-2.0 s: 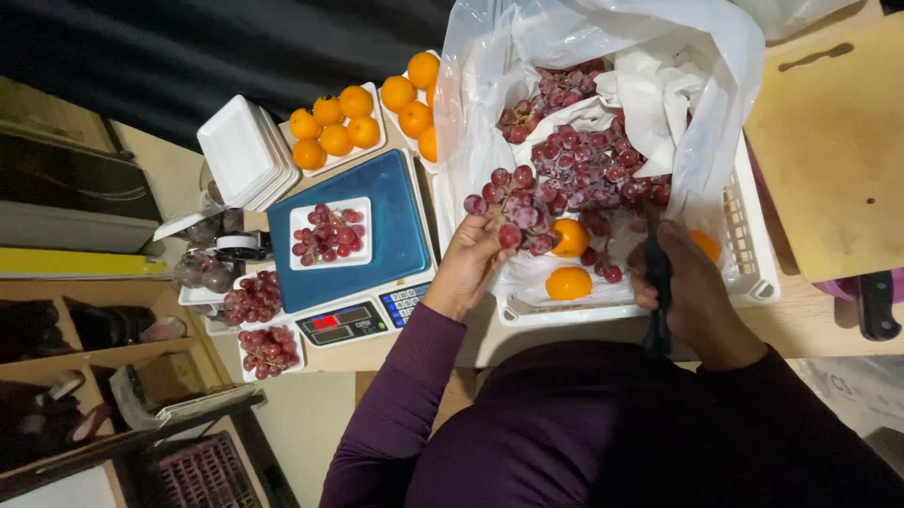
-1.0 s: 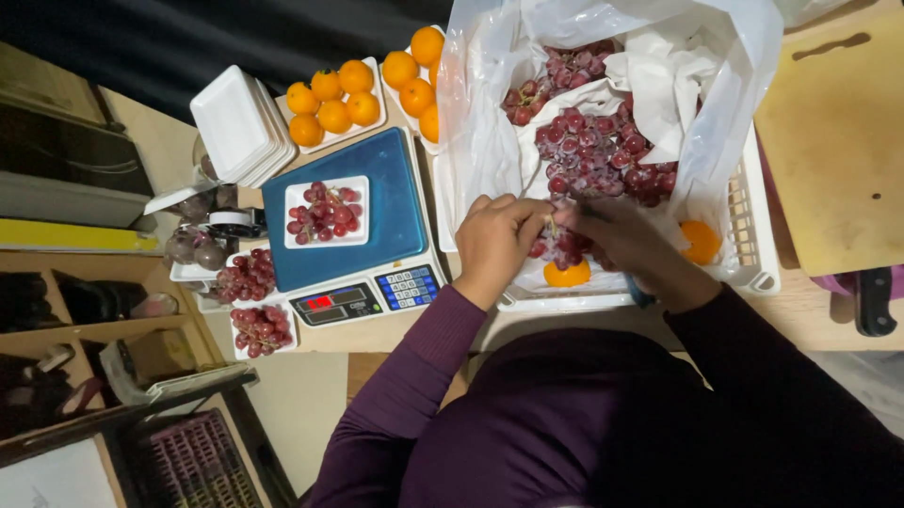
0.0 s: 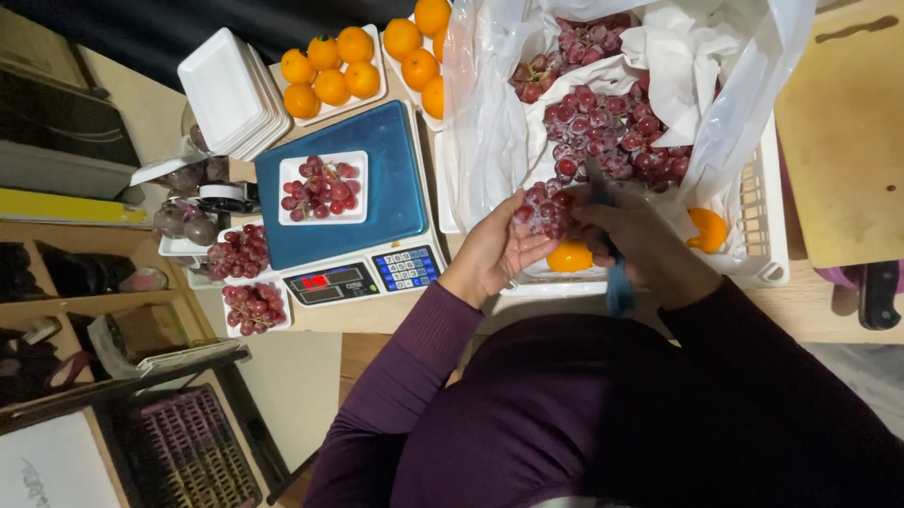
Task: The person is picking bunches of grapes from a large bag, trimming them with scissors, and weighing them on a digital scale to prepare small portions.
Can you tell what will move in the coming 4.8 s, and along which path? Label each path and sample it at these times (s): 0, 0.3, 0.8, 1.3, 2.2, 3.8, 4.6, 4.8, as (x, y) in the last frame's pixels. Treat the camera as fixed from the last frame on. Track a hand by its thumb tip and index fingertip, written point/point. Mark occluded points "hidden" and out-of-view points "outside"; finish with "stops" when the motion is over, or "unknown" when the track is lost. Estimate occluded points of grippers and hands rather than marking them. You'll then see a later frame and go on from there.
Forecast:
blue and black utility knife: (610, 243) (607, 248) (590, 265) (537, 283) (537, 279) (608, 253) (596, 260) (583, 270)
bunch of red grapes: (545, 212) (542, 216) (535, 219) (544, 220) (544, 220) (551, 218) (515, 198) (513, 198)
small cluster of red grapes: hidden hidden (498, 247) (469, 270) (406, 240) (331, 178) stops
left hand: (523, 191)/(549, 210) (522, 189)/(549, 210) (515, 215)/(516, 230) (489, 246)/(483, 260) (418, 204)/(423, 215) (540, 211)/(550, 215) (475, 203)/(487, 204) (477, 205)/(486, 207)
right hand: (574, 209)/(571, 198) (571, 205)/(568, 199) (557, 207)/(546, 204) (511, 255)/(494, 242) (499, 247)/(491, 241) (588, 213)/(583, 225) (574, 219)/(563, 217) (552, 223)/(537, 218)

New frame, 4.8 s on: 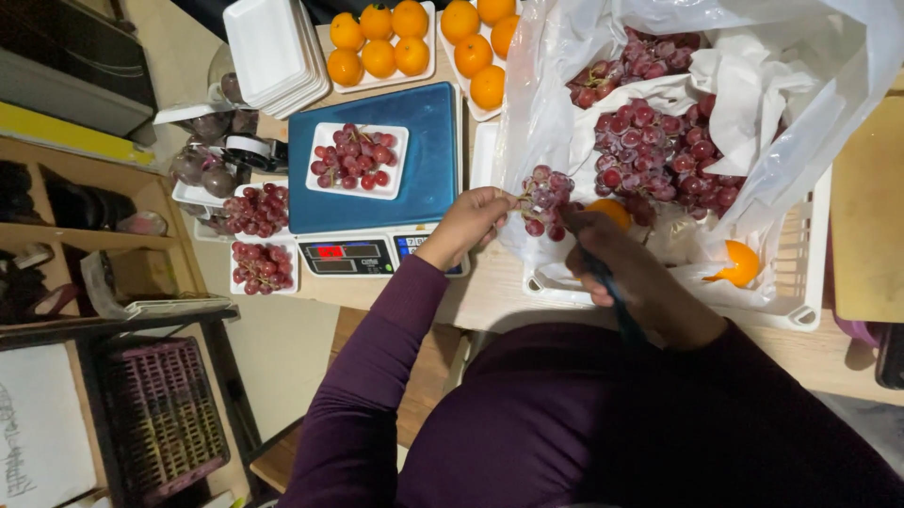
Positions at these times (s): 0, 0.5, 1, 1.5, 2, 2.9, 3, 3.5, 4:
blue and black utility knife: (606, 284) (587, 276) (586, 267) (570, 259) (577, 267) (701, 239) (704, 238) (671, 238) (667, 239)
bunch of red grapes: (545, 202) (548, 216) (550, 220) (549, 205) (557, 200) (583, 206) (588, 207) (557, 152) (505, 138)
left hand: (509, 203)/(516, 206) (532, 208)/(539, 207) (538, 201)/(542, 204) (529, 199)/(527, 206) (548, 207)/(547, 203) (572, 206)/(572, 201) (575, 198)/(571, 200) (529, 112)/(556, 122) (478, 131)/(510, 118)
right hand: (583, 233)/(568, 225) (559, 198)/(536, 196) (567, 209)/(552, 185) (548, 203)/(540, 192) (559, 197)/(544, 200) (717, 177)/(685, 172) (717, 178)/(688, 174) (680, 178)/(649, 178) (673, 180)/(644, 183)

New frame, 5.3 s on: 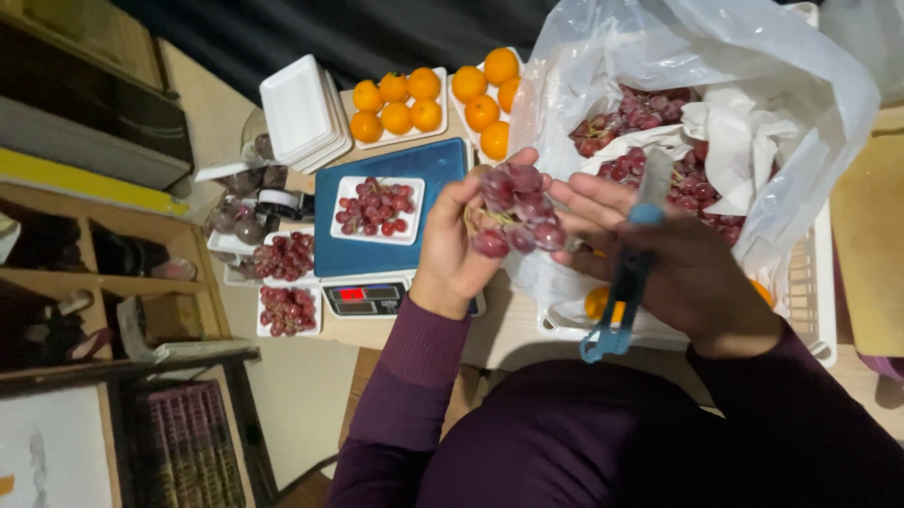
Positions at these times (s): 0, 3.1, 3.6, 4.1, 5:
blue and black utility knife: (631, 261) hidden hidden (759, 305) (576, 278)
bunch of red grapes: (514, 210) (361, 187) (357, 189) (357, 189) (401, 184)
left hand: (483, 182)/(503, 185) (333, 185)/(340, 162) (242, 288)/(240, 279) (243, 300)/(241, 290) (379, 181)/(394, 174)

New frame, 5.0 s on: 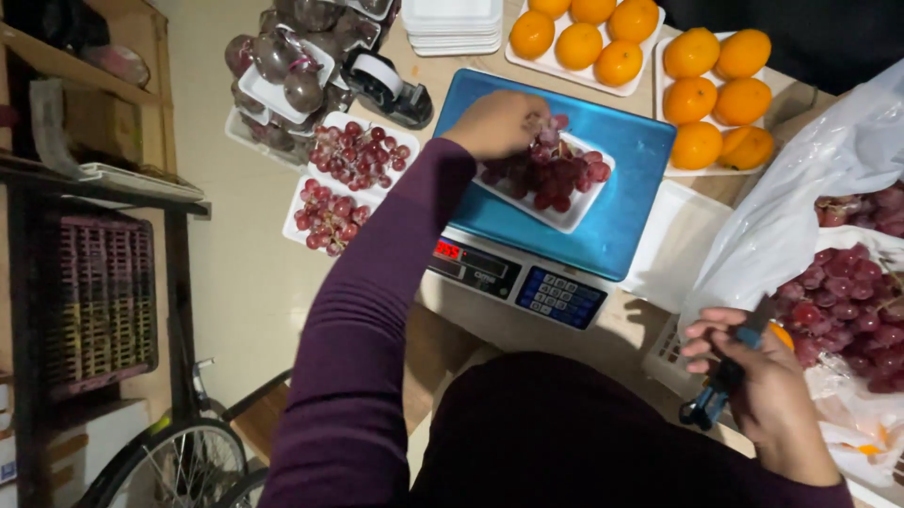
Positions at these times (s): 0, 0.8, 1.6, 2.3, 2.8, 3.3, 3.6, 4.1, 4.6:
blue and black utility knife: (732, 364) (709, 361) (696, 357) (698, 322) (644, 279) (626, 247) (611, 209) (705, 100) (758, 59)
bunch of red grapes: (544, 144) (531, 152) (542, 161) (529, 171) (511, 153) (511, 153) (511, 159) (503, 95) (492, 73)
white foam tray of grapes: (548, 172) (548, 172) (548, 172) (548, 172) (551, 170) (542, 173) (539, 175) (541, 106) (534, 114)
left hand: (527, 130)/(544, 128) (509, 116)/(535, 90) (562, 112)/(564, 100) (554, 127)/(577, 126) (480, 152)/(485, 114) (452, 134)/(453, 123) (460, 171)/(463, 153) (453, 179)/(438, 149) (427, 229)/(398, 176)
right hand: (715, 335)/(702, 317) (689, 338)/(676, 318) (684, 312)/(659, 300) (698, 268)/(655, 273) (613, 252)/(612, 237) (603, 217)/(604, 199) (589, 210)/(594, 195) (652, 89)/(635, 47) (685, 60)/(685, 54)

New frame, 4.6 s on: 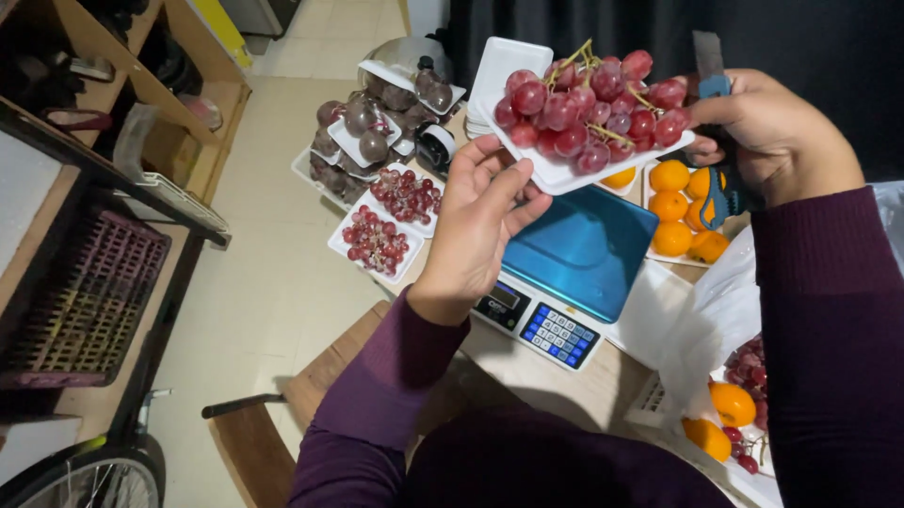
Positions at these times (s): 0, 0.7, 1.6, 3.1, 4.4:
blue and black utility knife: (710, 127) (677, 212) (631, 308) (586, 216) (608, 220)
bunch of red grapes: (561, 110) (542, 167) (547, 238) (534, 242) (555, 239)
white foam tray of grapes: (589, 123) (566, 175) (562, 251) stops
left hand: (522, 166)/(501, 144) (487, 199)/(486, 175) (532, 237)/(511, 227) (534, 231)/(531, 222) (545, 220)/(548, 224)
right hand: (671, 125)/(671, 120) (646, 202)/(649, 174) (616, 281)/(626, 269) (535, 228)/(542, 214) (583, 197)/(581, 204)

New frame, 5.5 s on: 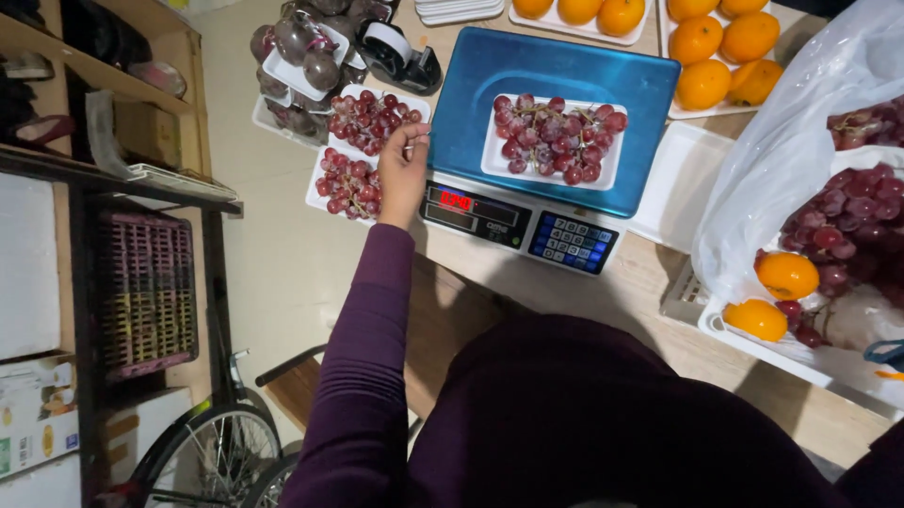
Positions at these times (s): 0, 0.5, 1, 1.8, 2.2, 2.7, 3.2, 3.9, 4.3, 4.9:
blue and black utility knife: hidden outside outside outside outside outside outside (903, 335) (837, 347) (844, 301)
small sprig of red grapes: hidden (746, 268) (746, 268) (746, 268) (703, 270) (872, 295) (888, 312) (849, 313) (694, 263) (508, 204)
left hand: (423, 141)/(429, 128) (462, 136)/(461, 115) (427, 102)/(432, 90) (777, 262)/(783, 259) (711, 266)/(702, 258) (874, 292)/(873, 286) (866, 261)/(860, 295) (869, 346)/(868, 332) (805, 331)/(795, 335) (526, 198)/(523, 189)

